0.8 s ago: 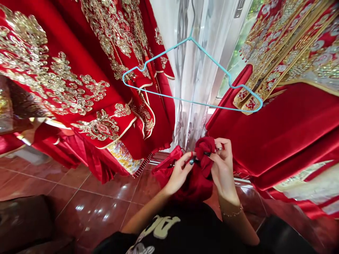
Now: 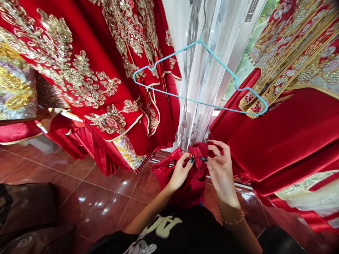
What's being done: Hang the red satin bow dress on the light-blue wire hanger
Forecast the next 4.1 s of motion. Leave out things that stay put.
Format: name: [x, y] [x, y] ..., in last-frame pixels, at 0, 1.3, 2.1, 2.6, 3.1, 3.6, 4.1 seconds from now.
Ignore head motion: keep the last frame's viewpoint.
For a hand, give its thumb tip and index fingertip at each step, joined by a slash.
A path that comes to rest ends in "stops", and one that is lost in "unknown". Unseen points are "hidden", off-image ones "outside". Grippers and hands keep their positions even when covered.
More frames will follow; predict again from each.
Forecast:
red satin bow dress: [185, 180] [183, 178] [182, 180] [198, 168] [192, 166] [184, 167] [187, 166]
light-blue wire hanger: [200, 76] [200, 76] [200, 76] [200, 76] [200, 76] [190, 75] [193, 74]
left hand: [195, 158]/[194, 161] [186, 152]/[185, 161] [190, 155]/[186, 166] [149, 151]/[154, 142] [150, 150]/[151, 138] [154, 146]/[156, 138] [155, 144]/[159, 136]
right hand: [204, 156]/[214, 143] [201, 154]/[208, 144] [190, 156]/[185, 151] [262, 134]/[273, 125] [252, 97]/[257, 92] [235, 97]/[232, 90] [239, 101]/[240, 77]

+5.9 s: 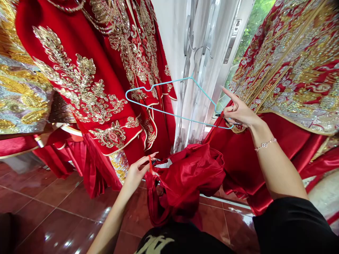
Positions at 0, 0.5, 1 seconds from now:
red satin bow dress: [183, 180] [185, 175] [188, 173]
light-blue wire hanger: [185, 101] [184, 99] [184, 93]
right hand: [221, 117]/[220, 91] [218, 111]/[221, 103] [218, 106]/[218, 103]

